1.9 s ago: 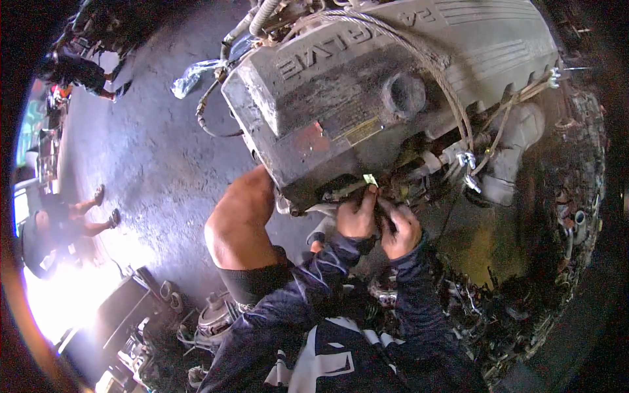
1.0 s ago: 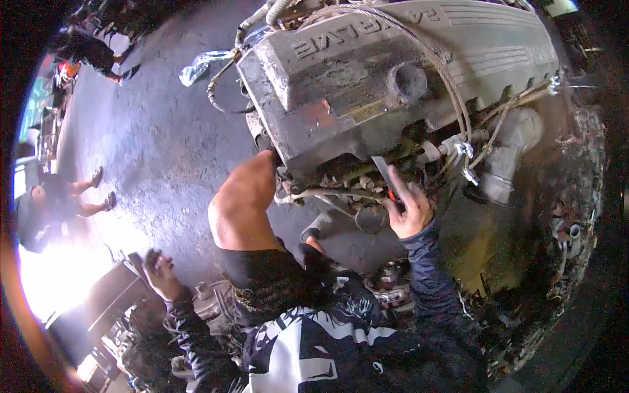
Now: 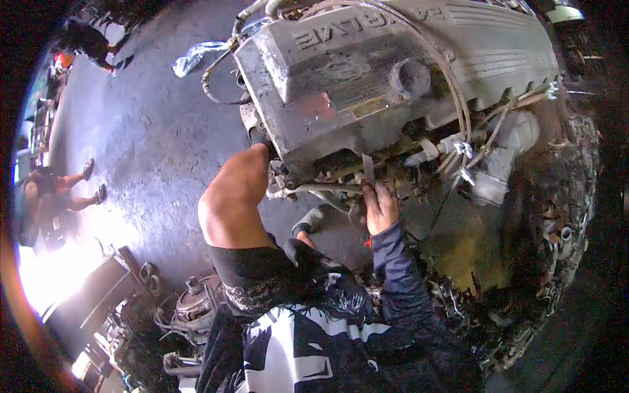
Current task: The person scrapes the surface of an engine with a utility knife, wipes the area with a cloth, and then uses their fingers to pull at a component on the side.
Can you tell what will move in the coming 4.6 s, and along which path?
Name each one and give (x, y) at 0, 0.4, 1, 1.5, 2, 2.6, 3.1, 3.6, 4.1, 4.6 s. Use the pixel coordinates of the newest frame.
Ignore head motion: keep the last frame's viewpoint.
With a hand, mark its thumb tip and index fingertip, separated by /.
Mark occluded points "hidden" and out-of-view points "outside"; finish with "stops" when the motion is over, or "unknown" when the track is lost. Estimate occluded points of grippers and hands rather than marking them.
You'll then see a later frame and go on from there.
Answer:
red-handled utility knife: (369, 198) (364, 197) (361, 193) (363, 196) (386, 202) (374, 192) (369, 192) (370, 191) (370, 180) (359, 185)
left hand: (307, 149)/(296, 149) (272, 154)/(267, 154) (282, 158)/(277, 159) (277, 155)/(270, 155) (278, 154)/(271, 154) (276, 156)/(270, 154) stops
right hand: (366, 184)/(369, 186) (361, 185)/(360, 182) (360, 181)/(355, 179) (361, 179)/(359, 175) (375, 199)/(379, 171) (373, 188)/(369, 160) (367, 187)/(364, 159) (372, 184)/(370, 172) (361, 171)/(364, 171) (360, 174)/(359, 176)

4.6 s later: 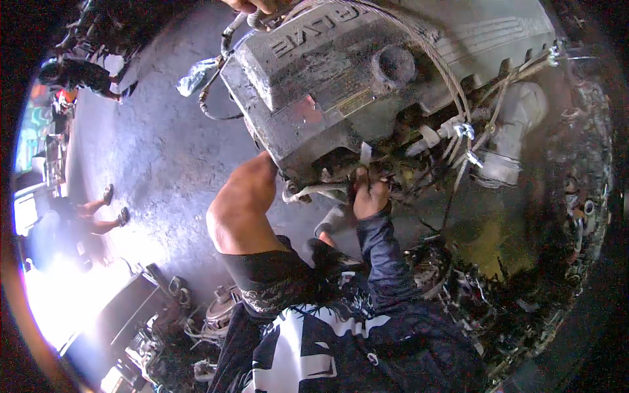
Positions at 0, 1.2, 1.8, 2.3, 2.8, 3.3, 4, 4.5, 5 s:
red-handled utility knife: (361, 182) (349, 249) (340, 217) (333, 191) (333, 187) (339, 180) (343, 188) stops
left hand: (276, 165)/(273, 163) (253, 234)/(249, 226) (218, 270)/(219, 267) (210, 267)/(210, 265) (207, 254)/(208, 251) (208, 250)/(209, 247) (212, 251)/(213, 247) (215, 249)/(215, 246) (219, 249)/(219, 245)
right hand: (359, 171)/(361, 172) (347, 237)/(342, 231) (341, 197)/(346, 195) (347, 172)/(342, 173) (346, 164)/(340, 169) (348, 158)/(343, 164) (357, 165)/(351, 169) (359, 168)/(349, 176) (352, 164)/(345, 169)

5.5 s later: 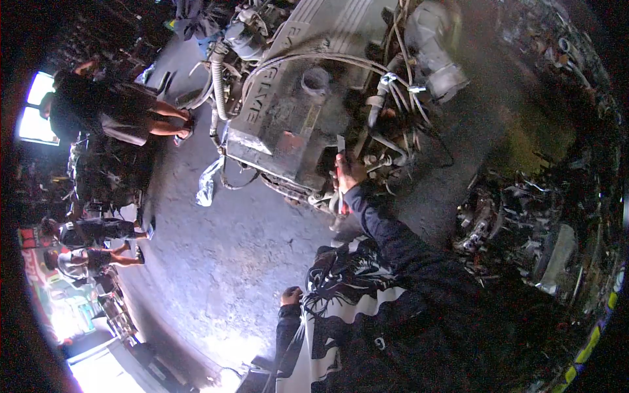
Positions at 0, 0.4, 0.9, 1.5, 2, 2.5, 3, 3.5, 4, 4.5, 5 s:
red-handled utility knife: (341, 174) (337, 176) (336, 176) (338, 177) (342, 177) (344, 176) (347, 175) (350, 176) (378, 197) (399, 222) (385, 138)
left hand: (299, 288)/(299, 287) (299, 288)/(299, 287) (302, 286)/(301, 284) (301, 286)/(300, 285) (304, 289)/(303, 287) (304, 288)/(303, 288) (301, 286)/(301, 285) (303, 290)/(302, 289) (306, 278)/(303, 275) (259, 226)/(255, 220) (252, 118)/(243, 108)
right hand: (339, 155)/(338, 164) (336, 156)/(335, 164) (333, 158)/(334, 166) (335, 155)/(333, 166) (342, 156)/(340, 167) (339, 155)/(339, 165) (343, 155)/(345, 165) (343, 156)/(345, 167) (368, 169)/(361, 174) (390, 210)/(386, 212) (380, 137)/(375, 131)

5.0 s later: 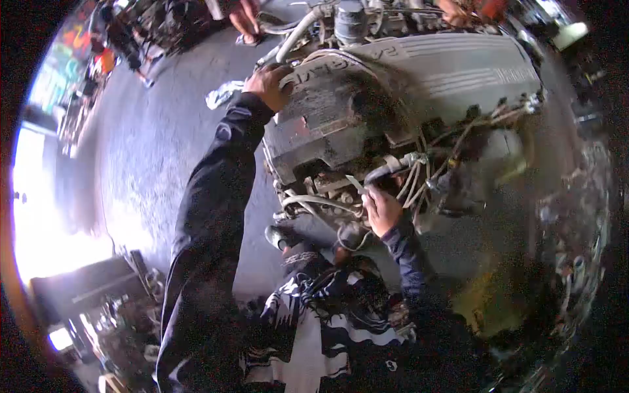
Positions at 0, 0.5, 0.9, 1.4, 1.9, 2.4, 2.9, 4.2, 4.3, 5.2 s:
red-handled utility knife: (369, 199) (366, 154) (352, 144) (352, 145) (356, 159) (353, 145) (355, 156) (353, 161) (351, 152) (349, 153)
left hand: (290, 84)/(291, 70) (336, 218)/(338, 207) (344, 241)/(339, 227) (340, 286)/(334, 287) (339, 300)/(334, 300) (338, 296)/(334, 297) stops
right hand: (365, 195)/(367, 187) (365, 157)/(361, 142) (351, 147)/(330, 133) (351, 148)/(333, 143) (360, 158)/(339, 159) (355, 147)/(331, 146) (356, 156)/(335, 156) (354, 159)/(333, 158) (349, 153)/(329, 149) (351, 155)/(333, 150)

